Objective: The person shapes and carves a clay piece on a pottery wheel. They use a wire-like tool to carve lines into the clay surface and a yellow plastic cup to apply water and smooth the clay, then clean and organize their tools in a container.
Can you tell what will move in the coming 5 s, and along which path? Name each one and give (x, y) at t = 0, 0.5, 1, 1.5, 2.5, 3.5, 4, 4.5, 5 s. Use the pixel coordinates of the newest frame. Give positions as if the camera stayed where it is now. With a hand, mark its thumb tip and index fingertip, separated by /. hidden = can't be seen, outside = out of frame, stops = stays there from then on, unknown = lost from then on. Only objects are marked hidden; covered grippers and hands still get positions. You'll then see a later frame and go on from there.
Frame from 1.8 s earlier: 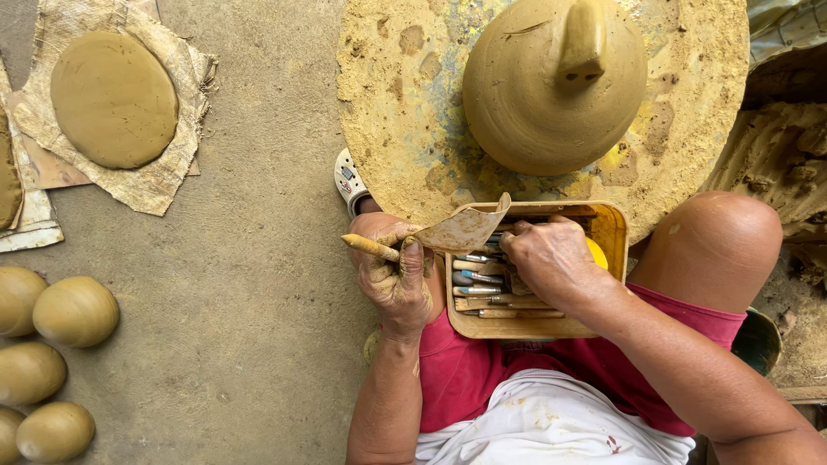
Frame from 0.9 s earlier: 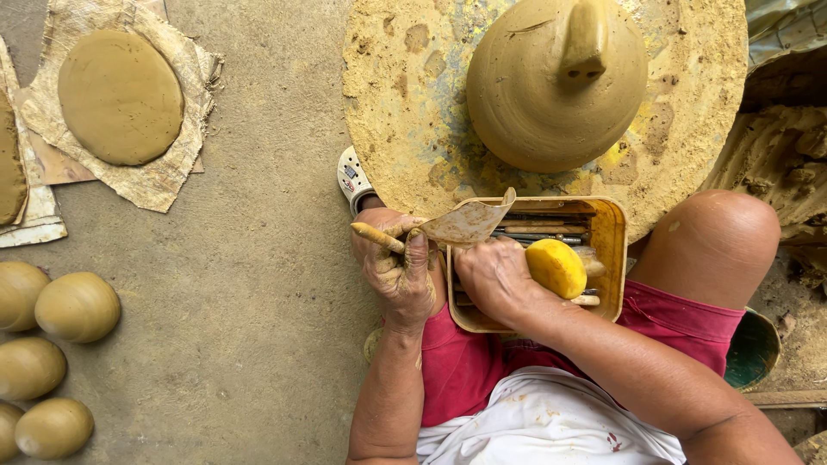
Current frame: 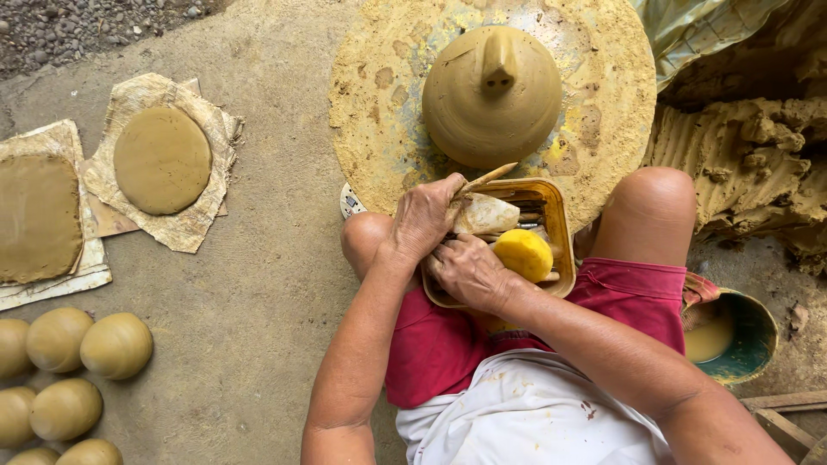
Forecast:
tan plastic tool container: (499, 245) (498, 240) (501, 241) (391, 359) (347, 318) hidden hidden hidden hidden
thin carving stick: hidden (498, 256) (577, 215) (683, 231) (662, 204) (656, 260) (569, 171) (578, 170) (579, 168)
round yellow sponge: (523, 254) (536, 271) (551, 292) (479, 435) (340, 292) hidden hidden hidden hidden
wooden modeling tool: (485, 180) (496, 196) (489, 200) (341, 285) hidden hidden hidden hidden hidden
flat pale scraper: (485, 214) (499, 215) (499, 215) (376, 324) hidden hidden hidden hidden hidden
left hand: (464, 194)/(460, 185) (463, 203)/(480, 192) (444, 190)/(454, 189) (297, 319)/(303, 299) (353, 342)/(350, 341) (498, 245)/(472, 207) (454, 240)/(411, 187) (397, 153)/(391, 159) (409, 188)/(363, 141)
right hand: (439, 271)/(438, 262) (458, 261)/(460, 257) (641, 172)/(645, 164) (778, 192)/(778, 199) (703, 219)/(706, 222) (598, 258)/(594, 251) (540, 144)/(546, 137) (549, 150)/(553, 140) (547, 149)/(553, 137)

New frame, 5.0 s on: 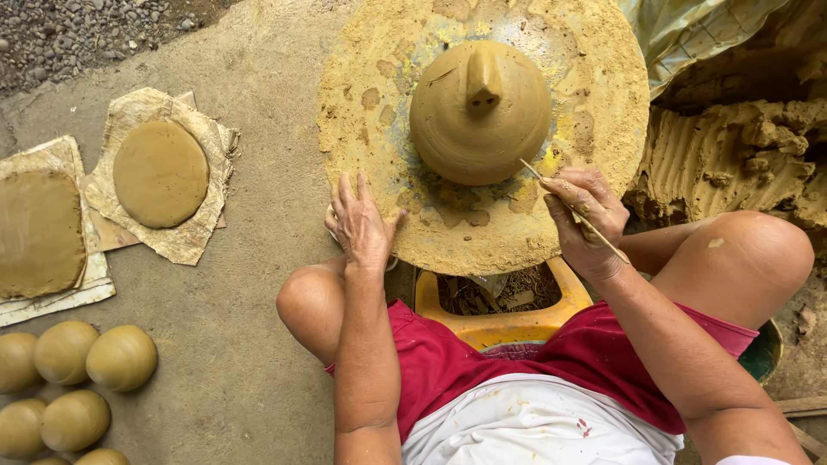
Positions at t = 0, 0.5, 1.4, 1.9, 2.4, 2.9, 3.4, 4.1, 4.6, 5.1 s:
thin carving stick: (575, 212) (564, 188) (525, 164) (520, 163) (518, 163) (518, 161) (521, 163) (537, 159) (556, 155) (575, 152)
left hand: (406, 215)/(359, 171) (415, 232)/(366, 179) (413, 233)/(365, 178) (412, 233)/(365, 176) (413, 231)/(367, 182) (414, 234)/(366, 184) (413, 234)/(365, 181) (410, 232)/(360, 176) stops
right hand: (542, 190)/(548, 181) (526, 170)/(531, 165) (485, 158)/(487, 150) (483, 158)/(485, 148) (483, 156)/(485, 147) (484, 155)/(486, 146) (488, 157)/(490, 148) (507, 160)/(508, 151) (522, 156)/(525, 146) (536, 157)/(539, 143)

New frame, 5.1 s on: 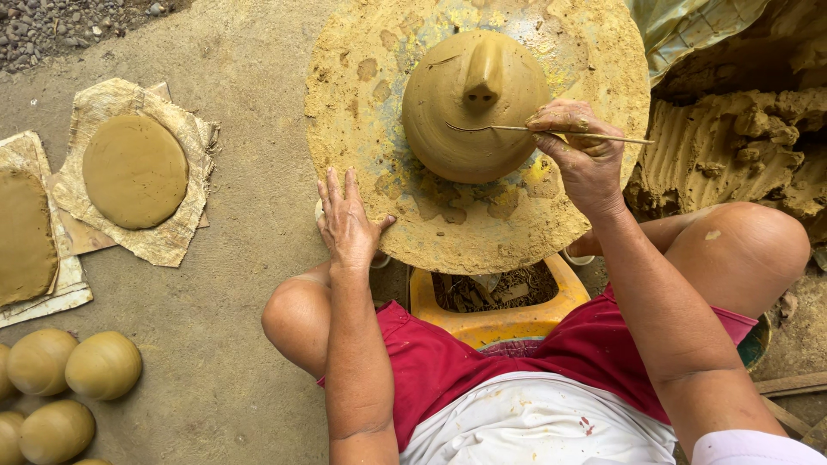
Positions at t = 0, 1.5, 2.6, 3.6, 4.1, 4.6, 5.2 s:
thin carving stick: (571, 134) (574, 168) (556, 194) (548, 221) (514, 189) (517, 179) (528, 177)
round clay head with nose: (476, 106) (476, 106) (476, 106) (486, 101) (488, 99) (489, 96) (491, 92)
left hand: (396, 223)/(347, 168) (392, 222)/(345, 165) (397, 221)/(347, 167) (448, 201)/(446, 200) (414, 217)/(376, 165) (423, 228)/(374, 177) (417, 234)/(364, 169)
right hand: (532, 141)/(534, 127) (544, 157)/(546, 148) (533, 180)/(542, 175) (507, 219)/(505, 212) (496, 171)/(500, 155) (503, 160)/(508, 148) (514, 154)/(520, 143)

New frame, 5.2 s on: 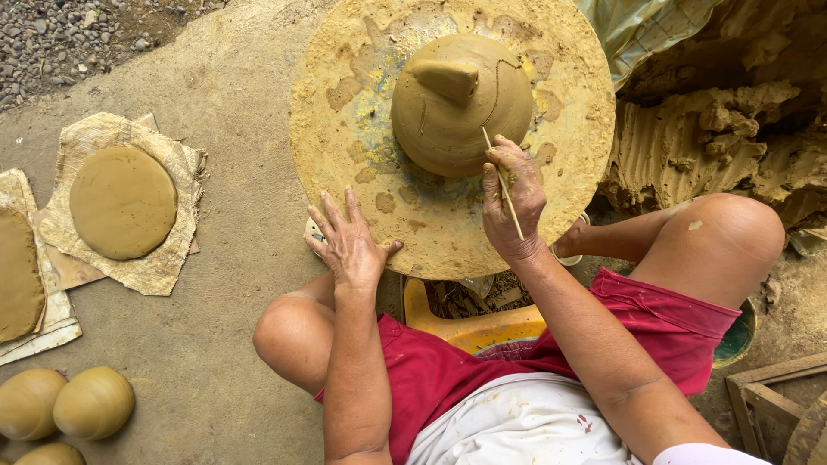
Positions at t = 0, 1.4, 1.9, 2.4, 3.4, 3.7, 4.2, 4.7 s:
thin carving stick: (503, 183) (498, 184) (497, 192) (503, 199) (507, 221) stops
left hand: (403, 246)/(345, 186) (409, 251)/(355, 203) (402, 247)/(349, 197) (394, 241)/(345, 196) (405, 255)/(356, 204) (393, 254)/(349, 194) (376, 241)/(335, 202) (395, 258)/(342, 202)
right hand: (487, 163)/(493, 152) (485, 165)/(489, 156) (484, 173)/(486, 164) (491, 185)/(490, 175) (493, 205)/(491, 198) stops

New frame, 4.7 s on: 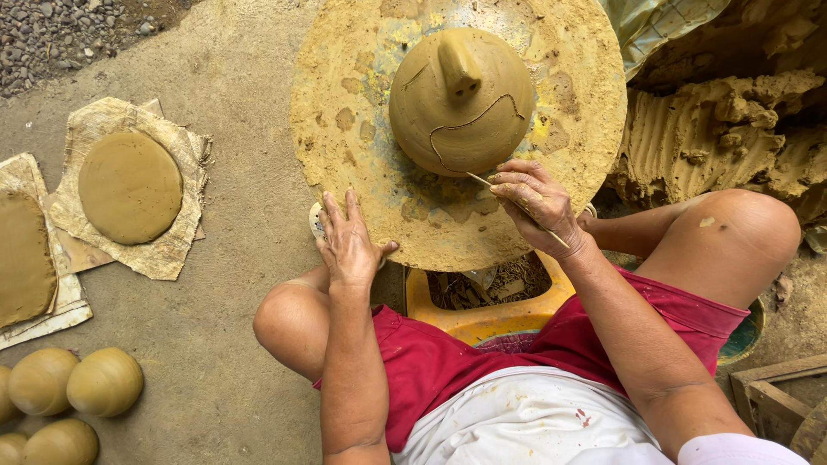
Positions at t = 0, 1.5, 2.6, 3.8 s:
thin carving stick: (518, 209) (519, 209) (529, 183) (546, 250)
left hand: (400, 249)/(348, 192) (384, 238)/(342, 187) (382, 239)/(343, 184) (469, 276)/(456, 242)
right hand: (500, 198)/(496, 191) (498, 197)/(496, 189) (504, 182)/(501, 172) (516, 257)/(500, 254)

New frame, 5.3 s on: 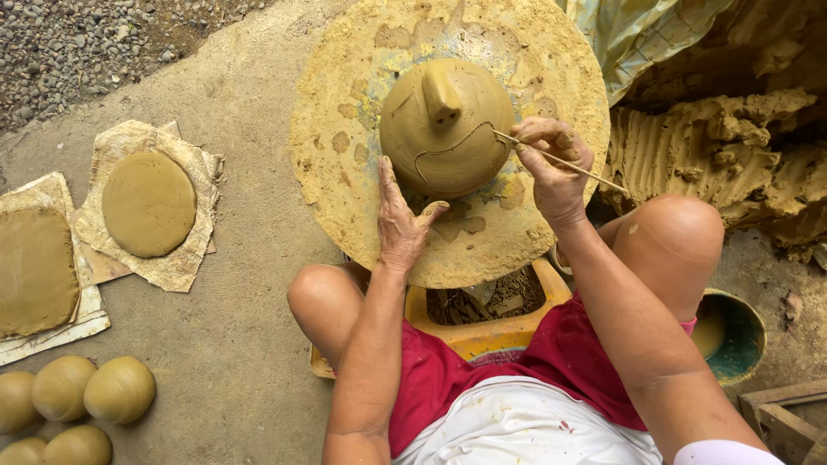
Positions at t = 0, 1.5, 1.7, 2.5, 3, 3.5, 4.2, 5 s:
thin carving stick: (561, 160) (551, 145) (551, 145) (555, 153) (557, 166) (563, 170) (557, 184) (516, 256)
left hand: (451, 207)/(382, 158) (448, 200)/(387, 148) (449, 200)/(388, 147) (446, 201)/(388, 146) (442, 199)/(387, 144) (442, 198)/(385, 144) (443, 197)/(386, 145) (468, 229)/(462, 214)
right hand: (520, 147)/(524, 139) (508, 141)/(511, 130) (510, 140)/(512, 128) (519, 143)/(518, 133) (524, 156)/(520, 144) (530, 162)/(525, 154) (526, 168)/(524, 165) (490, 246)/(492, 246)

